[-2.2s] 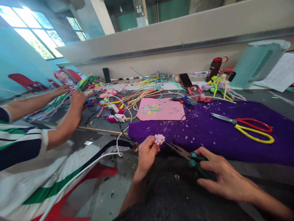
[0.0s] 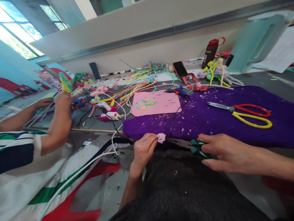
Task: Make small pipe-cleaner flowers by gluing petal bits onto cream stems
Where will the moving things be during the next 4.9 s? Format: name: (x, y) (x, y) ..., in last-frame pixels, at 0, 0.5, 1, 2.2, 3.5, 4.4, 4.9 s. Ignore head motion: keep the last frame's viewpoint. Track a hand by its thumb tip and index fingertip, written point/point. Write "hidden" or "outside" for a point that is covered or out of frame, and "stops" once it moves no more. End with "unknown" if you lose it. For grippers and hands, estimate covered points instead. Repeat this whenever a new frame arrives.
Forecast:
pale pink pipe-cleaner flower with cream stem: (161, 138) (153, 134) (154, 135) (156, 135) (150, 134) (155, 137) (156, 136)
green-handled needle-nose pliers: (192, 146) (191, 147) (190, 147) hidden (191, 148) (186, 151) (185, 151)

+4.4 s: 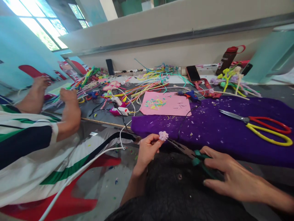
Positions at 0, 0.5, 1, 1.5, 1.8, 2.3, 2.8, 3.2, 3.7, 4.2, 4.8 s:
pale pink pipe-cleaner flower with cream stem: (163, 136) (164, 136) (162, 135) (164, 137) (163, 135) (163, 135) (164, 136) (166, 136) (168, 136) (159, 132) (157, 133)
green-handled needle-nose pliers: (194, 156) (193, 155) (195, 156) (193, 155) (192, 156) (192, 156) (193, 156) (194, 155) (195, 152) (202, 157) (193, 158)
left hand: (163, 140)/(162, 141) (163, 140)/(162, 141) (162, 140)/(163, 142) (162, 140)/(161, 141) (161, 140)/(161, 140) (162, 139)/(160, 140) (161, 139)/(161, 140) (161, 139)/(162, 139) (163, 139)/(165, 139) (159, 137)/(159, 137) (158, 137)/(161, 140)
right hand: (209, 180)/(207, 178) (205, 178)/(205, 175) (208, 179)/(206, 175) (205, 180)/(205, 177) (205, 180)/(208, 179) (204, 179)/(208, 179) (204, 177)/(207, 179) (205, 175)/(212, 179) (205, 171)/(214, 174) (214, 181)/(221, 181) (202, 182)/(207, 182)

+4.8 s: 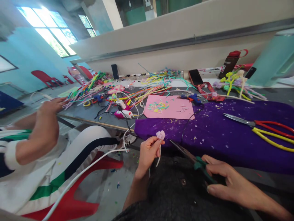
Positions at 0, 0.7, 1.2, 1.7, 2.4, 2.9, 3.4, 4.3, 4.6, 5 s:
pale pink pipe-cleaner flower with cream stem: (161, 136) (160, 137) (160, 136) (163, 137) (165, 138) (166, 139) (169, 141) (166, 139) (167, 140) (168, 140)
green-handled needle-nose pliers: (198, 163) (195, 164) (195, 162) (194, 159) (195, 159) (196, 159) (201, 161) (204, 160) (202, 160) (199, 160)
left hand: (162, 140)/(164, 143) (162, 142)/(160, 143) (161, 141)/(161, 142) (163, 143)/(163, 144) (164, 144)/(165, 145) (164, 144)/(166, 143) (166, 145)/(168, 145) (166, 144)/(165, 145) (167, 145)/(166, 146) (168, 146)/(167, 146)
right hand: (208, 188)/(213, 188) (205, 190)/(209, 189) (206, 188)/(205, 185) (205, 184)/(207, 184) (205, 184)/(206, 183) (205, 182)/(207, 182) (212, 182)/(219, 186) (218, 184)/(229, 183) unknown

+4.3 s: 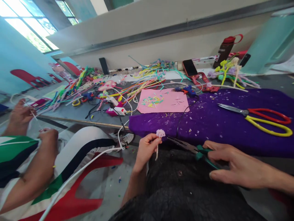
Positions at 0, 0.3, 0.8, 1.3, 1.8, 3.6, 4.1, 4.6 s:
green-handled needle-nose pliers: (198, 152) (196, 152) (193, 152) (193, 152) (196, 150) (193, 154) hidden hidden

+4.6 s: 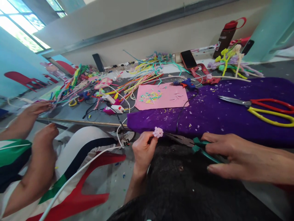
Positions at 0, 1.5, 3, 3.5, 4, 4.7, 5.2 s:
pale pink pipe-cleaner flower with cream stem: (158, 133) (150, 131) (141, 127) (153, 118) (160, 117) stops
green-handled needle-nose pliers: hidden (195, 153) (188, 146) (191, 104) (199, 100) (198, 103) (202, 101)
left hand: (156, 137)/(156, 136) (151, 136)/(155, 135) (144, 131)/(149, 130) (155, 124)/(157, 126) (163, 124)/(162, 124) (163, 122)/(163, 123) (166, 123)/(166, 121)

